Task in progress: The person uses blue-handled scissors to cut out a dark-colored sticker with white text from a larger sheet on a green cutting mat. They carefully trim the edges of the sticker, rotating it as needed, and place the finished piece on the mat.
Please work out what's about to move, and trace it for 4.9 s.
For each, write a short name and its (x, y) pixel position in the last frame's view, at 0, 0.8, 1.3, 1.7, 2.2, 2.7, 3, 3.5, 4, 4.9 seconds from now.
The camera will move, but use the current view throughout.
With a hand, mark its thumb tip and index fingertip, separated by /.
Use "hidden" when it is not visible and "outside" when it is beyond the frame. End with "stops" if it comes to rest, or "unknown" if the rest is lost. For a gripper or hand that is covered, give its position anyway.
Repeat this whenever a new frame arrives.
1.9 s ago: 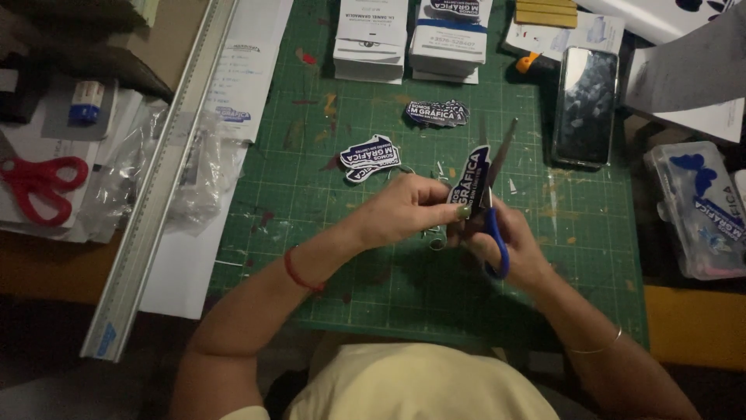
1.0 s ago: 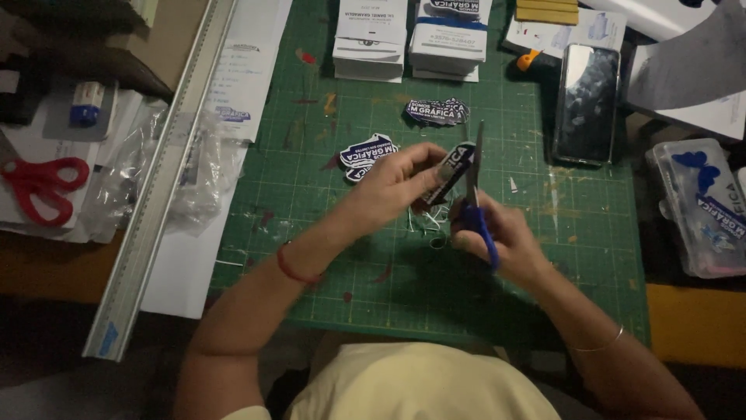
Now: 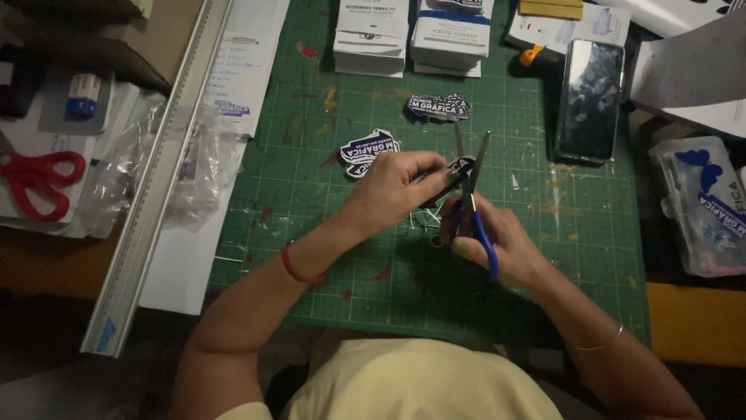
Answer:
blue-handled scissors: (469, 201) (469, 201) (468, 200) (461, 207) (474, 202) (478, 202) (479, 202) (483, 193) stops
dark M Gráfica sticker: (446, 182) (449, 184) (446, 186) (438, 190) (452, 197) (458, 203) (461, 204) (457, 195) (443, 173) (443, 174)
left hand: (447, 178)/(455, 183) (452, 177)/(457, 186) (446, 181)/(452, 187) (433, 190)/(440, 197) (457, 190)/(459, 208) (464, 192)/(459, 217) (463, 194)/(457, 218) (454, 189)/(464, 193) (440, 167)/(459, 148) (444, 165)/(464, 150)
right hand: (444, 248)/(440, 220) (446, 247)/(443, 226) (448, 250)/(446, 232) (450, 257)/(448, 237) (449, 251)/(446, 231) (460, 250)/(448, 229) (459, 247)/(446, 221) (461, 238)/(447, 212) (460, 236)/(452, 214) (456, 239)/(446, 212)

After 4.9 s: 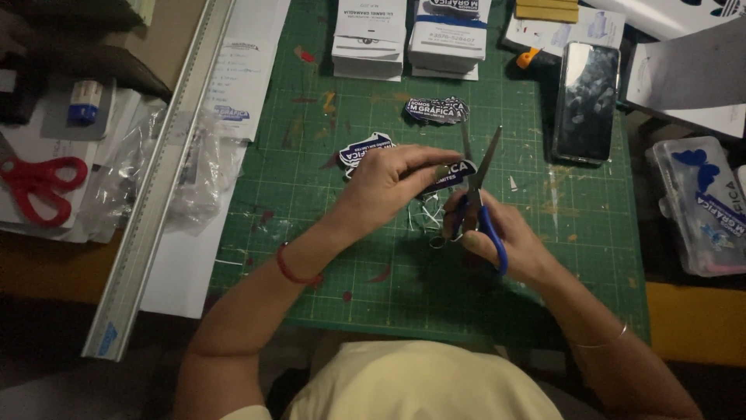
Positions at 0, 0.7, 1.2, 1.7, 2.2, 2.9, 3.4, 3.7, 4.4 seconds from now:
dark M Gráfica sticker: (441, 177) (444, 179) (430, 174) (424, 171) (422, 169) (427, 155) (426, 141) (440, 160) (438, 162)
left hand: (441, 169)/(460, 154) (440, 175)/(460, 158) (429, 171)/(448, 150) (425, 163)/(440, 153) (425, 160)/(438, 149) (431, 159)/(427, 113) (436, 159)/(425, 192) (450, 172)/(427, 199) (444, 174)/(429, 196)
right hand: (454, 242)/(444, 215) (459, 236)/(447, 221) (462, 245)/(452, 228) (462, 246)/(457, 230) (463, 244)/(458, 232) (465, 235)/(461, 217) (450, 244)/(454, 224) stops

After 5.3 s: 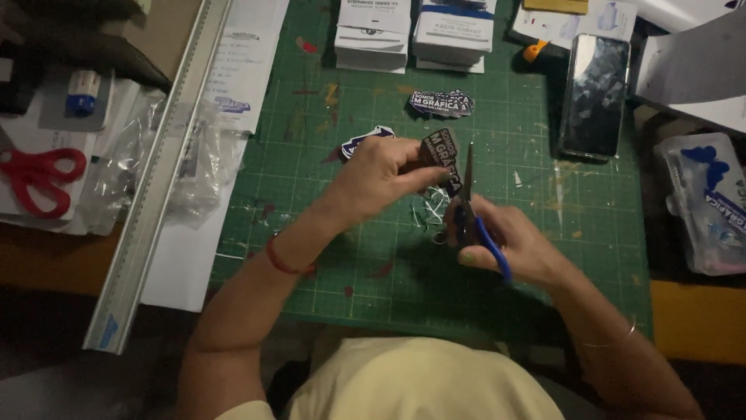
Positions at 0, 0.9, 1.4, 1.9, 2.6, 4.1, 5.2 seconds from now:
blue-handled scissors: (465, 205) (464, 204) (463, 201) (464, 199) (465, 199) (474, 196) (480, 194)
dark M Gráfica sticker: (444, 162) (451, 156) (453, 157) (453, 154) (472, 151) (468, 152) (474, 160)
left hand: (442, 175)/(430, 183) (446, 165)/(436, 177) (447, 164)/(436, 177) (447, 163)/(441, 175) (453, 168)/(447, 178) (455, 173)/(449, 190) (463, 185)/(455, 202)
right hand: (451, 258)/(453, 233) (448, 256)/(447, 229) (448, 254)/(444, 231) (448, 250)/(447, 229) (449, 251)/(444, 227) (459, 245)/(454, 226) (457, 242)/(453, 223)

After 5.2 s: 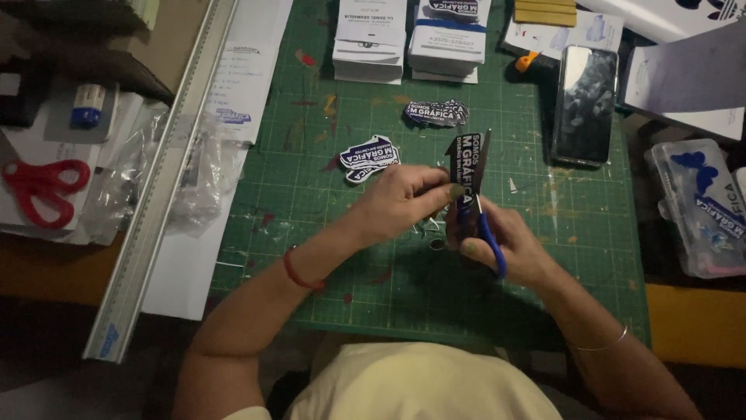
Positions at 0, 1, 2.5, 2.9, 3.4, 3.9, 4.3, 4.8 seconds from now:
blue-handled scissors: (474, 202) (471, 215) (472, 214) (475, 208) (469, 207) stops
dark M Gráfica sticker: (467, 168) (461, 188) (465, 194) (468, 194) (455, 196) (450, 209) (449, 212) (449, 218)
left hand: (457, 193)/(449, 209) (458, 182)/(449, 198) (459, 187)/(457, 205) (463, 187)/(457, 207) (448, 194)/(447, 209) (448, 204)/(441, 217) (447, 207)/(440, 221) (451, 211)/(436, 226)
right hand: (453, 248)/(449, 230) (453, 268)/(450, 242) (451, 259)/(450, 241) (452, 255)/(450, 246) (452, 262)/(450, 241) stops

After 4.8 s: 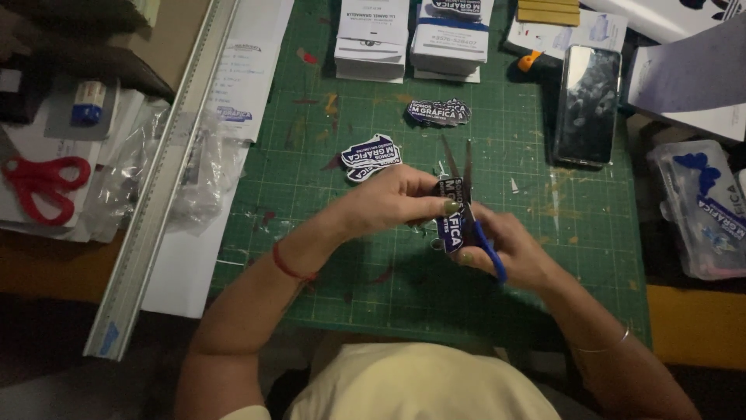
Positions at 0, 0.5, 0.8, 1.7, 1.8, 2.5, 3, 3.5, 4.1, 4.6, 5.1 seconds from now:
blue-handled scissors: (466, 209) (469, 210) (468, 208) (494, 193) (492, 194) (493, 193) (490, 192) (489, 193) stops
dark M Gráfica sticker: (451, 215) (455, 218) (451, 220) (410, 120) (425, 124) (446, 123) stops
left hand: (453, 208)/(437, 223) (457, 212)/(444, 229) (451, 214)/(440, 229) (407, 141)/(413, 111) (420, 139)/(426, 108) (389, 145)/(366, 131) (366, 151)/(367, 129) (366, 153)/(369, 126) (368, 153)/(372, 125) (368, 154)/(376, 132) (370, 153)/(378, 131)
right hand: (450, 260)/(450, 240) (449, 259)/(442, 233) (452, 264)/(448, 240) (476, 237)/(469, 220) (475, 238)/(467, 222) (481, 233)/(467, 220) (476, 234)/(465, 220) stops

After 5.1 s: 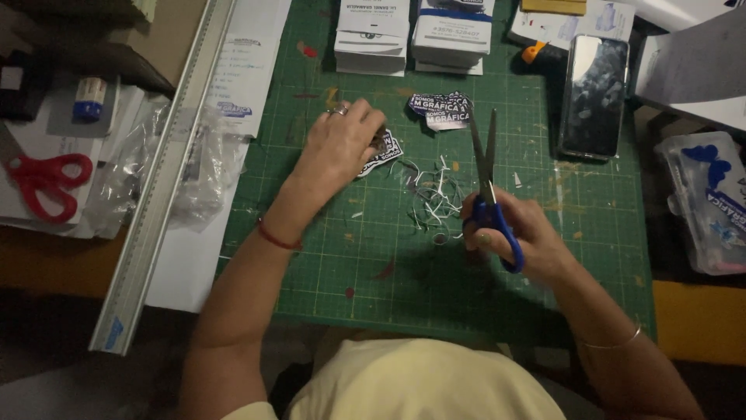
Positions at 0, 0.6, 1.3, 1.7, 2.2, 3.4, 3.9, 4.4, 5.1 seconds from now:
blue-handled scissors: (487, 194) (461, 202) (460, 206) (461, 206) (459, 209) (457, 211) (481, 189) (480, 191) (477, 197)
white-bordered M Gráfica sticker: (377, 144) (411, 177) (421, 190) (424, 192) (417, 193) (415, 202) (448, 169) (443, 157) (445, 167)
left hand: (371, 150)/(378, 127) (419, 172)/(424, 173) (435, 181)/(437, 182) (437, 182)/(440, 184) (430, 186)/(433, 190) (438, 196)/(436, 202) (441, 183)/(451, 177) (456, 183)/(460, 187) (454, 183)/(437, 211)
right hand: (474, 238)/(463, 222) (451, 245)/(453, 228) (448, 251)/(449, 235) (447, 253)/(449, 237) (453, 260)/(454, 244) (447, 261)/(450, 242) (462, 235)/(458, 215) (457, 234)/(459, 212) (443, 241)/(448, 225)

